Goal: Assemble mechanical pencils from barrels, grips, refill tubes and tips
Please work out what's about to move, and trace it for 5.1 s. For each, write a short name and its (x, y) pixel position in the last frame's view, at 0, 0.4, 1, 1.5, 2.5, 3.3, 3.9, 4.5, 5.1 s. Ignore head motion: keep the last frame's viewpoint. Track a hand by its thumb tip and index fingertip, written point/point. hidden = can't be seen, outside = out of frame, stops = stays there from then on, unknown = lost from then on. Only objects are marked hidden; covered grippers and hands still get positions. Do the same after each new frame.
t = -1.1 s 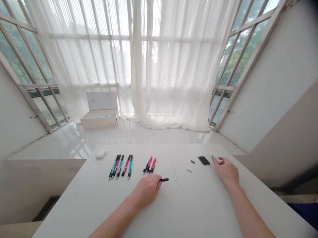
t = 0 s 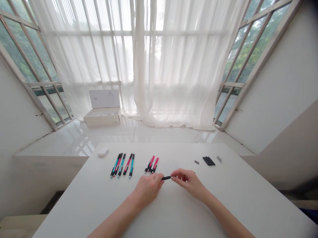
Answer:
teal pencil with black grip: (163, 178) (164, 179) (163, 179) (163, 179) (165, 179) (137, 159) (132, 168) stops
white pencil barrel: (148, 166) (148, 166) (148, 166) (148, 166) (148, 166) (148, 166) (148, 166) (146, 165) (159, 175)
left hand: (161, 181)/(162, 181) (161, 182)/(162, 182) (162, 182)/(163, 182) (161, 182)/(162, 182) (162, 180)/(164, 181) (138, 161)/(139, 161) (143, 166)/(147, 164) (143, 168)/(144, 168) (156, 180)/(160, 179)
right hand: (172, 178)/(171, 179) (172, 178)/(171, 179) (171, 179)/(171, 182) (173, 179)/(172, 182) (173, 177)/(181, 186) (185, 164)/(187, 174) (183, 169)/(179, 169) (185, 171)/(187, 175) (184, 168)/(187, 172)

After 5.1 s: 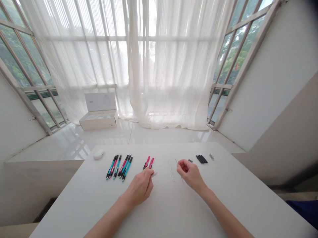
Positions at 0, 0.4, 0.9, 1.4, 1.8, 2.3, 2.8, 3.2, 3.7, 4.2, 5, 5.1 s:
white pencil barrel: (153, 175) (156, 178) (157, 180) (158, 180) (158, 180) (158, 183) (158, 183) (158, 182) hidden hidden hidden hidden
thin refill tube: (179, 169) (173, 171) (168, 175) (164, 178) (163, 179) (163, 182) (162, 182) (162, 182) (165, 184) (163, 180) stops
small metal spring: (186, 170) (186, 170) (186, 170) (186, 170) (186, 170) (186, 170) (186, 170) (186, 170) (186, 170) (186, 170) (167, 181) (167, 181)
left hand: (150, 180)/(155, 178) (154, 181)/(157, 181) (155, 182)/(157, 183) (155, 183)/(156, 184) (156, 182)/(156, 184) (157, 183)/(155, 185) (157, 184)/(156, 186) (158, 184)/(157, 186) (157, 186)/(156, 189) (156, 182)/(155, 186) stops
right hand: (178, 167)/(180, 171) (178, 167)/(178, 169) (170, 175)/(171, 176) (168, 180)/(167, 182) (167, 181)/(167, 184) (167, 183)/(168, 188) (165, 183)/(167, 188) (165, 183)/(168, 189) (168, 177)/(170, 184) (188, 169)/(189, 173) (170, 182)/(170, 184) (170, 182)/(169, 185)

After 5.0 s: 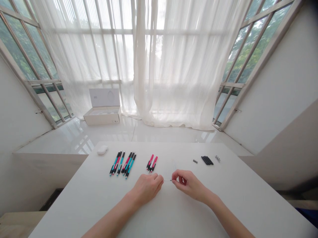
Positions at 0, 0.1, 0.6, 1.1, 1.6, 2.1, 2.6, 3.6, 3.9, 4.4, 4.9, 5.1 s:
black grip section: (204, 161) (204, 161) (204, 161) (203, 158) (200, 161) (174, 172) (170, 177) (166, 182) stops
small metal spring: (171, 180) (171, 181) (166, 183) (166, 183) (166, 182) (163, 176) hidden hidden hidden hidden hidden hidden
right hand: (175, 182)/(175, 184) (174, 182)/(174, 185) (168, 185)/(168, 187) (206, 160)/(204, 160) (204, 162)/(204, 164) (178, 174)/(178, 175) (175, 179)/(175, 180) (170, 179)/(173, 188) (171, 184)/(168, 181) (170, 183)/(169, 182) (171, 182)/(169, 184) (171, 182)/(169, 185)

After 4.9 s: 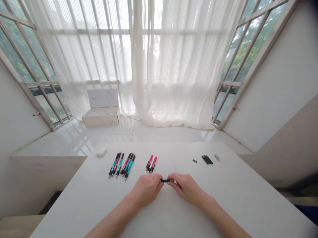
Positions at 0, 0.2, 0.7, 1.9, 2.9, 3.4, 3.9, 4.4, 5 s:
silver cone tip: (216, 156) (216, 156) hidden (175, 178) (169, 180) (170, 181) (169, 182) hidden hidden
left hand: (161, 184)/(161, 183) (160, 183)/(160, 184) (160, 182)/(160, 184) (158, 177)/(159, 180) (160, 180)/(161, 181) (161, 182)/(162, 183) stops
right hand: (170, 182)/(168, 184) (170, 182)/(169, 185) (213, 154)/(213, 155) (175, 175)/(174, 175) (171, 180)/(170, 181) (172, 181)/(172, 185) (171, 182)/(171, 186) (172, 182)/(173, 189) (171, 183)/(175, 194)

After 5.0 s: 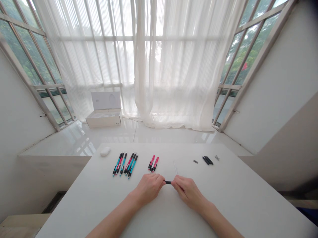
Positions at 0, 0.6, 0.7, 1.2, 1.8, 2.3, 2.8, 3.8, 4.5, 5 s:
white pencil barrel: (163, 182) (163, 180) (163, 180) (145, 160) (139, 162) (136, 168) stops
pink pencil barrel: (152, 162) (152, 162) (152, 162) (152, 162) (152, 162) (152, 162) (151, 166) (153, 166) (159, 171) (160, 174)
black grip section: (168, 182) (168, 181) (169, 181) (148, 156) (139, 160) stops
thin refill tube: hidden hidden hidden hidden hidden (181, 175) (180, 168) (179, 169) (175, 167) (173, 170)
left hand: (164, 182)/(163, 185) (165, 182)/(164, 184) (165, 182)/(164, 184) (144, 164)/(149, 161) (140, 166)/(141, 166) (150, 170)/(152, 171) (148, 169)/(149, 171) (151, 170)/(153, 167) (160, 174)/(161, 175) (159, 176)/(162, 176)
right hand: (173, 182)/(177, 193) (173, 181)/(177, 190) (173, 181)/(178, 191) (182, 169)/(182, 177) (177, 165)/(176, 166) (181, 169)/(180, 171) (184, 169)/(184, 172) (182, 168)/(180, 172) (181, 163)/(178, 165) (179, 165)/(176, 168)

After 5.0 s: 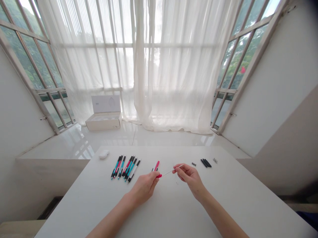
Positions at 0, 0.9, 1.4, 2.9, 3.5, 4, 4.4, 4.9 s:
pink pencil barrel: (158, 177) (160, 180) (160, 180) (160, 182) (161, 183) (160, 181) hidden hidden
thin refill tube: (171, 172) (169, 178) (168, 180) (164, 182) (166, 182) stops
small metal spring: hidden hidden hidden (193, 164) (193, 164) (192, 164) (186, 167) (169, 179)
left hand: (157, 179)/(160, 179) (158, 183)/(162, 182) (158, 183)/(161, 183) (159, 183)/(160, 185) stops
right hand: (176, 168)/(174, 170) (167, 180)/(164, 181) (167, 183)/(164, 184) (166, 184)/(166, 187) (176, 169)/(177, 173) (194, 166)/(192, 167) (187, 167)/(187, 170) (171, 179)/(170, 182)

